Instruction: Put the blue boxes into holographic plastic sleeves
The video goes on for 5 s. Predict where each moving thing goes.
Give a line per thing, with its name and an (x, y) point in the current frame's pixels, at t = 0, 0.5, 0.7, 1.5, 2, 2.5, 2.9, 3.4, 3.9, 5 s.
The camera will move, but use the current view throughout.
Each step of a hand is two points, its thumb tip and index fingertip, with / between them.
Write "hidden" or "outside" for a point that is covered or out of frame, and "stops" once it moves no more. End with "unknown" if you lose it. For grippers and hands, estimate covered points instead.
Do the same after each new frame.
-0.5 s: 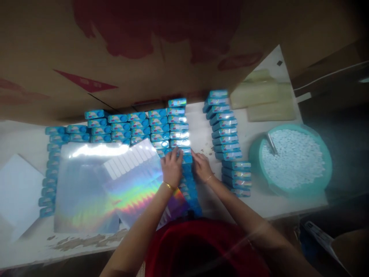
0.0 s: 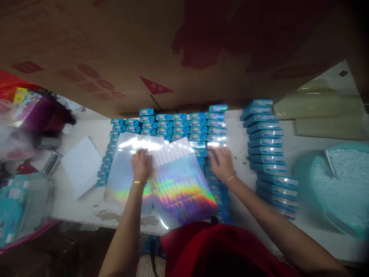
holographic sticker sheet: (182, 182) (181, 185) (182, 187) (177, 182) (177, 182) (177, 182) (177, 182) (176, 190) (177, 187) (175, 192)
holographic sticker strip: hidden hidden (145, 157) (182, 182) (226, 163) (225, 161) (221, 162) (215, 165) hidden hidden
left hand: (153, 156)/(152, 152) (145, 159)/(146, 158) (147, 163)/(150, 159) (176, 178)/(174, 180) (217, 161)/(216, 163) (216, 161)/(214, 156) (215, 170)/(221, 163) (143, 160)/(144, 156) (144, 161)/(145, 156) (125, 193)/(122, 195)
right hand: (211, 154)/(207, 148) (150, 155)/(152, 158) (152, 154)/(155, 157) (191, 176)/(194, 181) (233, 161)/(233, 165) (233, 163)/(231, 159) (230, 175)/(222, 166) (171, 159)/(168, 154) (151, 159)/(146, 156) (147, 167)/(145, 168)

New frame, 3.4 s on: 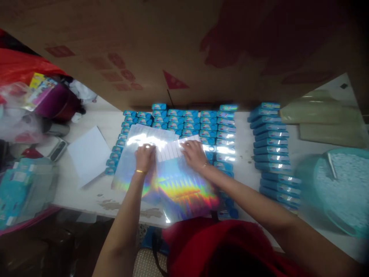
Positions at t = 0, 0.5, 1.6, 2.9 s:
holographic sticker sheet: (184, 181) (184, 180) (184, 182) (190, 174)
holographic sticker strip: hidden hidden (148, 173) (229, 164)
left hand: (154, 151)/(155, 148) (154, 152)/(155, 147) (142, 176)/(138, 178) (223, 162)/(222, 165)
right hand: (183, 150)/(179, 146) (161, 151)/(157, 147) (163, 154)/(158, 157) (237, 165)/(235, 169)

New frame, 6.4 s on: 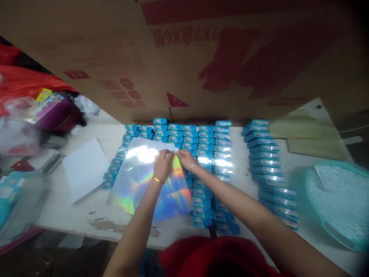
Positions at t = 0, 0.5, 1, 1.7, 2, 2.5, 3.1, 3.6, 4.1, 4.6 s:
holographic sticker sheet: (161, 186) (163, 182) (153, 182) (153, 182) (153, 182) (153, 182) (163, 180) (164, 180) stops
holographic sticker strip: hidden (175, 172) (219, 184) (237, 186) (235, 186) (231, 186) (226, 177) hidden hidden hidden
holographic sticker strip: hidden hidden hidden hidden hidden hidden hidden hidden (179, 168) (225, 201)
left hand: (172, 157)/(173, 152) (177, 167)/(177, 168) (211, 181)/(205, 183) (226, 183)/(224, 185) (225, 185)/(224, 186) (221, 191)/(224, 185) (172, 154)/(171, 150) (172, 157)/(174, 154) (177, 170)/(177, 170) (217, 198)/(211, 199)
right hand: (175, 152)/(179, 158) (175, 148)/(177, 153) (224, 183)/(223, 188) (244, 186)/(243, 190) (242, 187)/(240, 191) (241, 193)/(235, 184) (192, 168)/(187, 159) (179, 166)/(176, 158) (180, 166)/(177, 158) (236, 203)/(235, 209)

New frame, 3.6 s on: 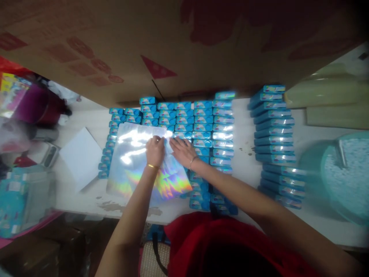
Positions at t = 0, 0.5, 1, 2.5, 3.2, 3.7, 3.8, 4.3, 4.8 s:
holographic sticker sheet: (160, 166) (158, 168) (158, 170) (158, 170) (159, 170) (158, 171) (158, 174) (161, 173) (161, 173)
holographic sticker strip: hidden (170, 156) (221, 190) (227, 179) hidden hidden hidden hidden hidden
holographic sticker strip: hidden hidden hidden hidden hidden (164, 167) (167, 175) (237, 198) (233, 189)
left hand: (163, 142)/(165, 139) (168, 158)/(167, 158) (211, 188)/(205, 188) (214, 184)/(219, 175) (160, 145)/(161, 141) (160, 168)/(157, 169) (161, 178)/(157, 179) (228, 197)/(222, 197) (225, 190)/(224, 192)
right hand: (172, 152)/(168, 143) (173, 152)/(169, 143) (233, 192)/(231, 197) (243, 184)/(234, 172) (170, 158)/(166, 148) (171, 156)/(168, 150) (179, 158)/(174, 156) (252, 200)/(251, 203) (246, 191)/(243, 193)

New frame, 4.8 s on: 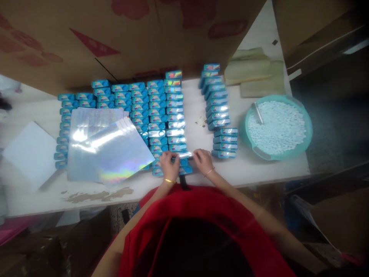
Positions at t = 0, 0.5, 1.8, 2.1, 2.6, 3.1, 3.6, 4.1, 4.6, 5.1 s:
holographic sticker strip: hidden hidden hidden (109, 146) (173, 165) (183, 164) (182, 163) (181, 162) hidden hidden
left hand: (177, 156)/(177, 158) (174, 160)/(176, 153) (113, 132)/(117, 131) (105, 150)/(104, 152) (163, 166)/(160, 168) (177, 164)/(176, 166) (177, 163)/(176, 164) (174, 173)/(180, 165) (102, 134)/(104, 130) (109, 136)/(113, 133)
right hand: (194, 154)/(193, 157) (196, 155)/(192, 151) (125, 138)/(122, 130) (124, 136)/(122, 132) (185, 157)/(185, 161) (190, 162)/(192, 165) (190, 161)/(191, 163) (195, 167)/(187, 166) (130, 141)/(125, 134) (121, 143)/(117, 133)

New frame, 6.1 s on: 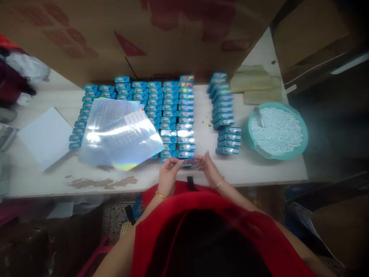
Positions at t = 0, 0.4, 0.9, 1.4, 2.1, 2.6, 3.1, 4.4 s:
group of small blue boxes: (186, 88) (186, 88) (186, 88) (186, 88) (183, 87) (196, 85) (201, 78) (201, 78)
group of small blue boxes: (186, 114) (186, 114) (186, 114) (186, 114) (186, 114) (186, 114) (186, 115) (208, 113)
group of small blue boxes: (186, 148) (186, 148) (186, 148) (186, 148) (185, 149) (200, 144) (206, 138) (210, 141)
left hand: (182, 162)/(178, 163) (187, 163)/(186, 165) (186, 163)/(186, 163) (188, 170)/(191, 160) (189, 159)/(191, 141) (204, 155)/(207, 138) (181, 129)/(190, 111) (212, 108)/(198, 101)
right hand: (205, 153)/(196, 159) (201, 161)/(202, 164) (200, 159)/(200, 161) (201, 166)/(195, 159) (174, 85)/(176, 77) (187, 87)/(186, 78) (197, 118)/(198, 118) (201, 158)/(201, 141)

